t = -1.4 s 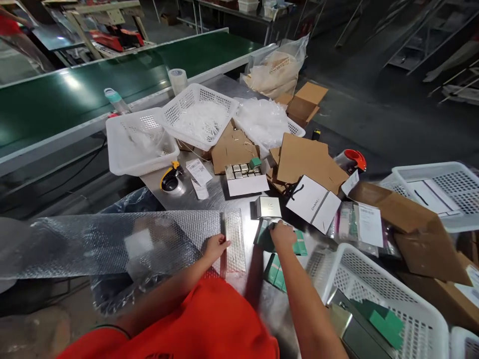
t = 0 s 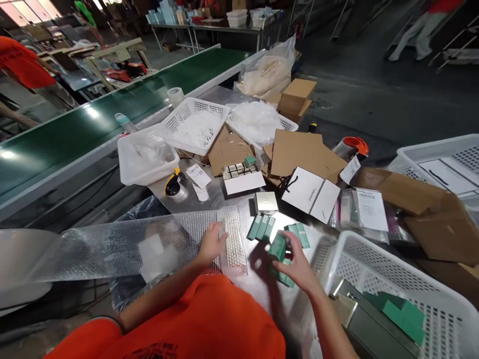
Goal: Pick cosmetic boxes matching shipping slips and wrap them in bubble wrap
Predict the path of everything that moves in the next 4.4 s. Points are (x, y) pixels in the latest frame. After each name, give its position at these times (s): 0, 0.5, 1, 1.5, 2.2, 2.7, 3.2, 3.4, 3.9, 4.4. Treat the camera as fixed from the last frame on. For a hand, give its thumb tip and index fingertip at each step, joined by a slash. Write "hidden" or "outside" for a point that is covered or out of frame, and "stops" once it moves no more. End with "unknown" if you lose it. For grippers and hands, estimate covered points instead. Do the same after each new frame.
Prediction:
slim green cosmetic box: (278, 249) (245, 263) (240, 264) (241, 263) (255, 261) (277, 230) stops
left hand: (231, 234)/(229, 226) (253, 245)/(249, 240) (245, 244)/(240, 242) (246, 245)/(241, 244) (255, 239)/(257, 238) (262, 239)/(262, 227) unknown
right hand: (274, 259)/(279, 232) (247, 283)/(246, 272) (250, 293)/(241, 285) (248, 288)/(239, 284) (253, 274)/(264, 254) (274, 242)/(282, 226) (274, 242)/(274, 236) (285, 236)/(291, 232) (294, 236)/(306, 235) (307, 237)/(309, 226)

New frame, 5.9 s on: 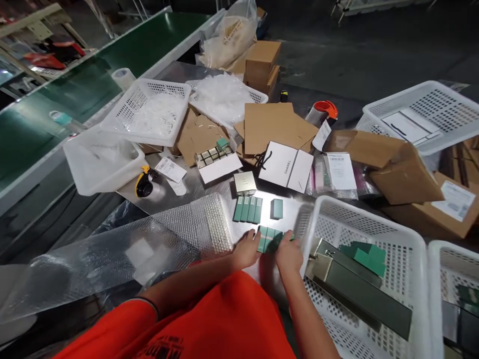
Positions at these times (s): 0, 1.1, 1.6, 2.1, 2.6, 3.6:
stack of green cosmetic boxes: (366, 256) (366, 256) (362, 249) (382, 242) (265, 266) (251, 236)
left hand: (259, 255)/(262, 233) (218, 228)/(203, 215) (211, 229)/(205, 231) unknown
right hand: (287, 245)/(292, 233) (279, 255)/(282, 230) (350, 247)/(373, 242) (370, 246)/(389, 236) (277, 275)/(263, 234) (264, 226)/(267, 223)

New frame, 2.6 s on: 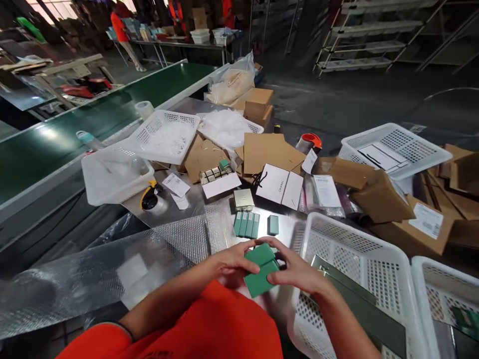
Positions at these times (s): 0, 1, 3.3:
stack of green cosmetic boxes: (261, 269) (248, 246) (286, 222)
left hand: (261, 271)/(270, 246) (245, 234)/(256, 240) unknown
right hand: (272, 276)/(259, 241) (261, 237)/(263, 235) (282, 231)/(282, 214)

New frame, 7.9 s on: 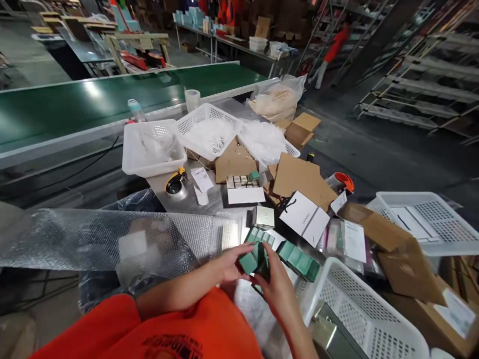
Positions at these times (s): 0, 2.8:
bunch of small green boxes: (254, 261) (335, 281)
left hand: (254, 249)/(257, 245) (263, 252)/(267, 255)
right hand: (261, 274)/(262, 243) (331, 287)/(336, 282)

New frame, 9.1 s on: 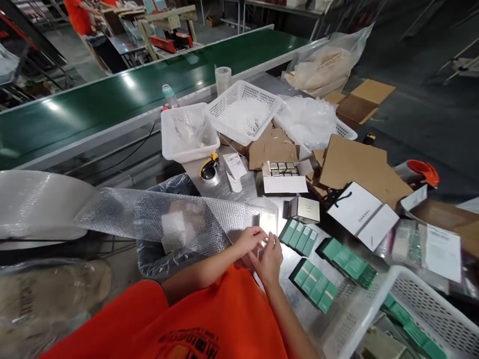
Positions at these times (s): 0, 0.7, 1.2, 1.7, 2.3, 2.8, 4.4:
long gold cosmetic box: (266, 228) (266, 239) (266, 239) (266, 239) (266, 239) (266, 239) (262, 232)
left hand: (265, 232)/(264, 233) (277, 251)/(264, 221) (269, 252)/(260, 226) (272, 252)/(261, 226) (270, 248)/(258, 225) (270, 246)/(258, 223) (254, 230)/(250, 228)
right hand: (254, 246)/(269, 234) (304, 254)/(302, 254) (302, 255)/(298, 253) (300, 257)/(295, 253) (298, 257)/(293, 251) (301, 258)/(295, 252) (255, 239)/(271, 229)

